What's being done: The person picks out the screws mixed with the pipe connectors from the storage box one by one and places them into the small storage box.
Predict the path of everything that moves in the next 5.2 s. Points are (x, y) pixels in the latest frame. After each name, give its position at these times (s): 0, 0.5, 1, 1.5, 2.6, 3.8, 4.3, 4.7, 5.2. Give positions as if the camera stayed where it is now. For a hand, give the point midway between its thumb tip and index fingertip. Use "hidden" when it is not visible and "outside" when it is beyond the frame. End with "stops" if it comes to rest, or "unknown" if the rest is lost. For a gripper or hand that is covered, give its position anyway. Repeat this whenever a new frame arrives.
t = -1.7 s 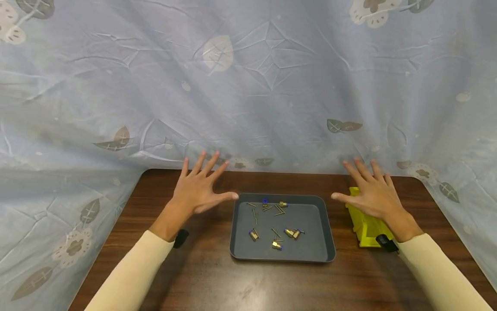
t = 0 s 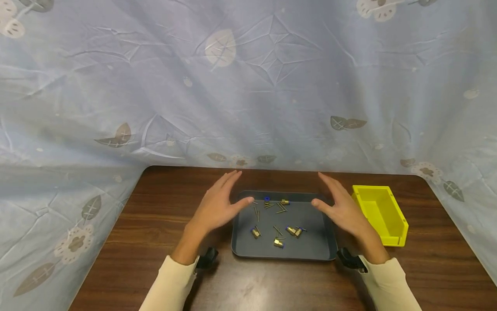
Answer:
left hand: (240, 184) (232, 191) (232, 195) (231, 199) stops
right hand: (305, 185) (315, 189) (312, 197) (315, 201) (311, 197) (296, 218) (293, 217) (297, 216) (297, 219)

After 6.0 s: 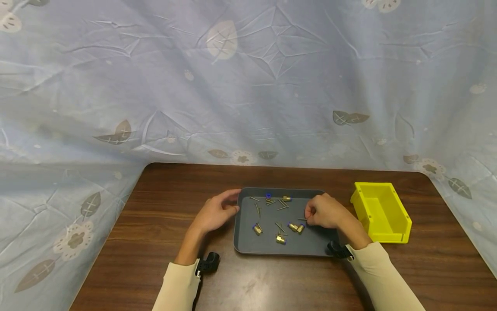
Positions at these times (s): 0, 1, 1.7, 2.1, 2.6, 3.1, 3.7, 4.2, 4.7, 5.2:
brass screw: (302, 219) (304, 209) (317, 204) (329, 201) (346, 198) (365, 197) (376, 198) (375, 201) stops
right hand: (298, 218) (300, 210) (313, 206) (325, 203) (341, 199) (357, 198) (369, 197) (368, 200) (365, 197) (351, 195)

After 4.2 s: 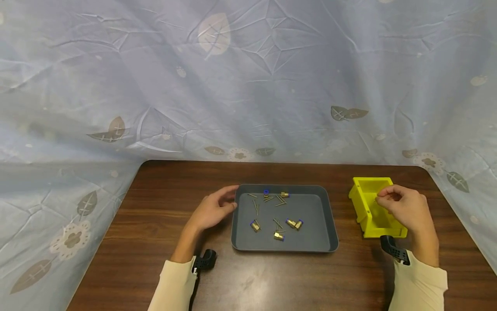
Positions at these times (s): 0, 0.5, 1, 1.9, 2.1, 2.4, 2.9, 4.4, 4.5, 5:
right hand: (366, 196) (363, 193) (349, 191) (323, 195) (316, 196) (307, 198) (291, 196) (275, 201) (275, 201) (274, 206)

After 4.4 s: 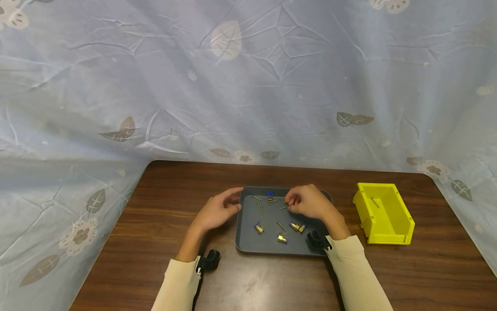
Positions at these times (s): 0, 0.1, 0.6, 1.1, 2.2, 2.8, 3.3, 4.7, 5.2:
brass screw: (283, 208) (283, 208) (284, 211) (284, 214) (295, 207) (303, 204) (314, 201) (350, 194) (363, 195)
right hand: (279, 203) (279, 204) (278, 208) (281, 210) (290, 205) (298, 203) (308, 201) (343, 194) (353, 195)

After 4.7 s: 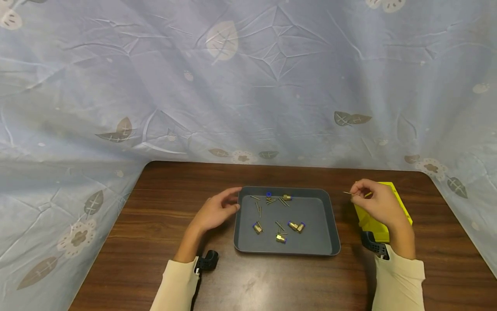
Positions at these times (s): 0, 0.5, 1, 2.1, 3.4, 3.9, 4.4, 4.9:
brass screw: (348, 193) (360, 194) (369, 196) (372, 198) hidden hidden hidden (369, 201)
right hand: (340, 193) (351, 194) (361, 194) (364, 193) (342, 190) (327, 191) (314, 193) (304, 193)

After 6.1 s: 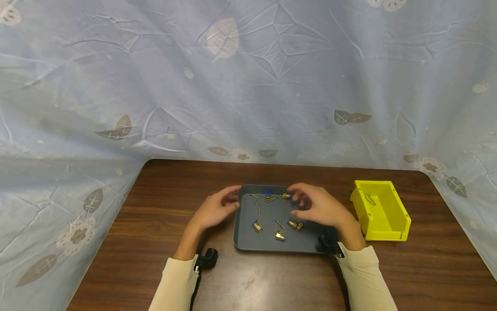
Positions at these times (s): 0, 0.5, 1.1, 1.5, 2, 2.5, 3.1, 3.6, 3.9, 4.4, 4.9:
brass screw: (279, 224) (279, 224) (279, 224) (279, 224) (278, 223) (277, 222) (276, 218) (280, 215) (281, 215) (289, 211) (297, 207)
right hand: (281, 200) (274, 204) (270, 209) (268, 217) (270, 218) (272, 216) (274, 214) (278, 211) (279, 211) (286, 208) (293, 205)

